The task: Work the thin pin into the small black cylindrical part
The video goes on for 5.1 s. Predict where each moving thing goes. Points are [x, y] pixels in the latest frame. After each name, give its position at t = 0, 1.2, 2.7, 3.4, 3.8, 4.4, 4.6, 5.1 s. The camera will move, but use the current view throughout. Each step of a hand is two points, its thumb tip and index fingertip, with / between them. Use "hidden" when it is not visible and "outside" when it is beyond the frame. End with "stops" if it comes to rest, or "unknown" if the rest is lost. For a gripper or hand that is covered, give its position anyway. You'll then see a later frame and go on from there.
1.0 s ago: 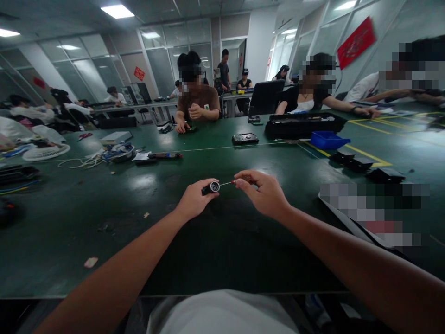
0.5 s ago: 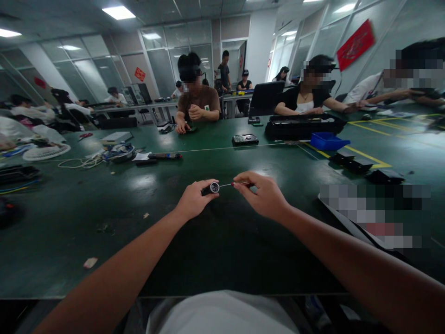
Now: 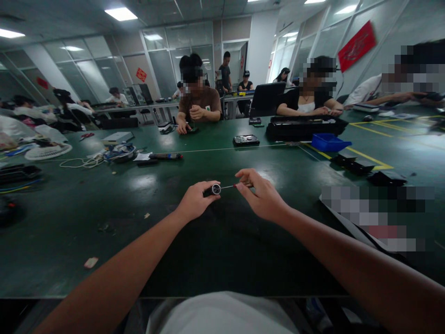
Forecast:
right hand: [238, 184]/[235, 178] [244, 172]/[242, 176] [236, 186]/[231, 184] [237, 187]/[227, 183] [238, 181]/[230, 182] [238, 183]/[231, 179] [237, 186]/[235, 179] [247, 169]/[246, 175]

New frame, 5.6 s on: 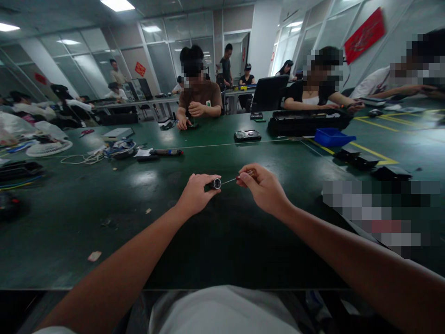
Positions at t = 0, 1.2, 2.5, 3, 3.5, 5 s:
right hand: [241, 175]/[239, 176] [241, 176]/[235, 177] [251, 163]/[248, 170] [244, 169]/[242, 172] [242, 171]/[239, 174] [246, 171]/[245, 175]

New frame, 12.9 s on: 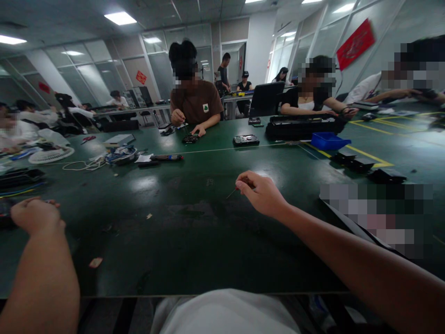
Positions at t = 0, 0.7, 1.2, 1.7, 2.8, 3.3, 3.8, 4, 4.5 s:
thin red-handled screwdriver: [236, 188] [236, 188] [237, 187] [243, 175] [238, 179] [235, 183] stops
black cylinder with silver rim: hidden hidden [119, 176] [214, 182] [215, 187] stops
right hand: [237, 182]/[236, 185] [237, 182]/[236, 184] [239, 180]/[238, 183] [245, 173]/[244, 172] [243, 176]/[241, 176] [239, 185]/[235, 184] [239, 184]/[233, 180] [240, 180]/[235, 184] [242, 180]/[235, 179]

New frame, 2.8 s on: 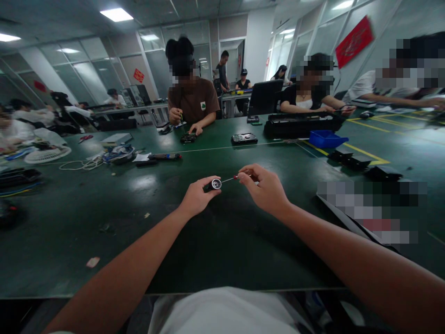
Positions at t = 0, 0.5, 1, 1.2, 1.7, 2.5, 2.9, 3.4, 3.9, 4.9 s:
right hand: [240, 174]/[238, 175] [236, 184]/[232, 182] [237, 182]/[230, 179] [237, 178]/[232, 182] [239, 178]/[233, 178] [247, 165]/[246, 170] [242, 172]/[240, 174] [241, 175]/[239, 177] [244, 170]/[242, 173] [246, 168]/[244, 172]

